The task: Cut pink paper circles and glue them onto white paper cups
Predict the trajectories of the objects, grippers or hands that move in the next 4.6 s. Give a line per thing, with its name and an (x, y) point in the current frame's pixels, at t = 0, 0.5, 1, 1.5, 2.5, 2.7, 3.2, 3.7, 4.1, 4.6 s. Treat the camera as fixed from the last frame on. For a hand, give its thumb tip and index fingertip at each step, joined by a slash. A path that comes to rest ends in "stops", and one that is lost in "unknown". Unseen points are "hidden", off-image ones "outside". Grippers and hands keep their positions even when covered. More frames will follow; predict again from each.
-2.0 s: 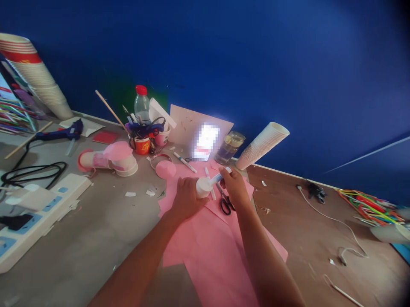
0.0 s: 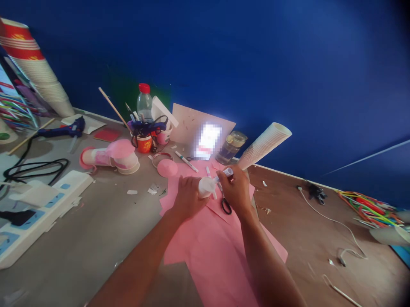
glue stick: (224, 175) (224, 174) (223, 174) (222, 174) (226, 179) (223, 179) (224, 181) (224, 182) (224, 187) (226, 180)
right hand: (220, 171)/(223, 174) (220, 170)/(223, 173) (221, 170)/(223, 173) (221, 171)/(222, 170) (229, 182)/(222, 179) (226, 182)/(220, 179) (228, 183)/(221, 180) (229, 185)/(221, 183) (234, 191)/(224, 191) (229, 182)/(222, 179)

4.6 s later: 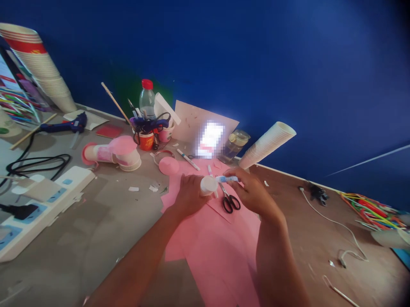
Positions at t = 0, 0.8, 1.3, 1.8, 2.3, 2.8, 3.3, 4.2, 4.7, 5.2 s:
glue stick: (228, 179) (226, 179) (225, 178) (223, 185) (216, 180) (219, 177) (223, 175) (227, 179) (221, 176) (217, 183)
right hand: (231, 180)/(224, 177) (229, 178)/(224, 175) (227, 176)/(223, 174) (225, 181)/(223, 185) (217, 173)/(215, 175) (218, 174)/(217, 172) (226, 172)/(225, 172) (229, 173)/(228, 174) (225, 172)/(223, 172) (219, 179)/(215, 182)

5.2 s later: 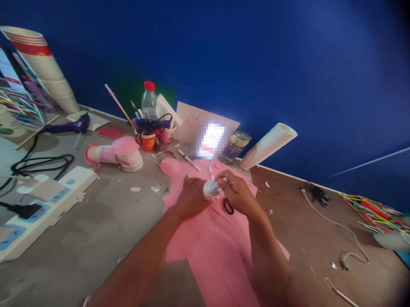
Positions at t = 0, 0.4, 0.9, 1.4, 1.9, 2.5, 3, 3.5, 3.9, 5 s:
glue stick: (218, 184) (230, 176) (234, 171) (235, 164) (228, 170) stops
left hand: (212, 197)/(209, 189) (212, 199)/(210, 189) (212, 200)/(210, 188) (212, 202)/(210, 188) (210, 200)/(210, 187) (206, 194)/(205, 173) (207, 195)/(207, 176) (208, 195)/(206, 179) (208, 197)/(207, 178) (201, 189)/(204, 174)
right hand: (220, 180)/(216, 183) (239, 167)/(235, 172) (241, 163)/(237, 168) (237, 167)/(239, 164) (227, 171)/(226, 166) (226, 175)/(224, 172) (226, 175)/(226, 172) (225, 176)/(225, 176) (223, 178)/(225, 174) (221, 191)/(220, 180)

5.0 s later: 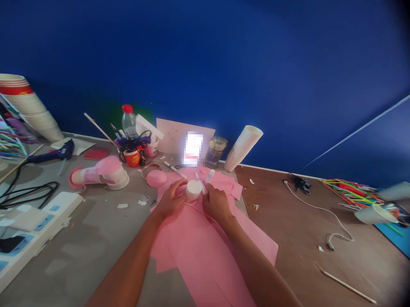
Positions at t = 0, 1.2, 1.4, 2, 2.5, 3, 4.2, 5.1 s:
pink paper circle: (156, 178) (156, 178) (156, 178) (156, 178) (156, 178) (156, 178) (155, 175) (179, 181)
left hand: (186, 196)/(188, 181) (195, 202)/(194, 188) (193, 202)/(193, 186) (194, 204)/(193, 188) (194, 203)/(194, 190) (194, 203)/(194, 189) (163, 186)/(161, 170) (173, 177)/(176, 174)
right hand: (207, 194)/(206, 185) (206, 199)/(203, 188) (206, 197)/(202, 188) (206, 195)/(203, 191) (206, 195)/(203, 191) (206, 194)/(201, 191) (195, 200)/(204, 181) (196, 202)/(200, 183)

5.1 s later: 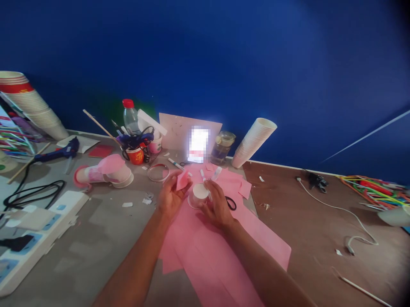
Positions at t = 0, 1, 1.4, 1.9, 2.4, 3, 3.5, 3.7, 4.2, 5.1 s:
short white paper cup: (199, 194) (191, 203) (191, 203) (191, 203) (196, 200) hidden hidden hidden hidden hidden
pink paper circle: (183, 180) (173, 186) (177, 183) (187, 187) (198, 191) (197, 193) (197, 194) (194, 194) stops
left hand: (177, 176)/(180, 172) (156, 173)/(183, 170) (157, 173)/(184, 171) (190, 193)/(188, 174) (204, 206)/(202, 192) (200, 204)/(204, 195) (203, 203)/(205, 190) (204, 202)/(205, 188) (203, 202)/(206, 190) (200, 200)/(202, 193)
right hand: (201, 202)/(205, 182) (197, 184)/(194, 177) (191, 176)/(188, 177) (219, 180)/(216, 177) (205, 196)/(201, 196) (201, 211)/(201, 197) (203, 191)/(197, 177) (196, 194)/(189, 184) (194, 196)/(188, 189) (194, 195)/(187, 188)

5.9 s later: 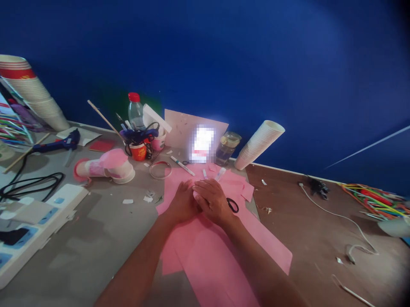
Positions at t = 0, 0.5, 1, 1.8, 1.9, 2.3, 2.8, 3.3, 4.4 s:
left hand: (202, 202)/(205, 193) (204, 204)/(204, 192) (203, 204)/(203, 191) (204, 205)/(204, 193) (204, 204)/(204, 193) (204, 204)/(204, 191) (203, 205)/(204, 193) (202, 203)/(202, 193) (179, 182)/(184, 178)
right hand: (198, 195)/(191, 190) (200, 194)/(206, 174) (198, 195)/(200, 183) (202, 191)/(205, 177) (202, 192)/(206, 178) (205, 190)/(207, 177) (203, 191)/(206, 179) (203, 191)/(209, 180) (193, 196)/(209, 174)

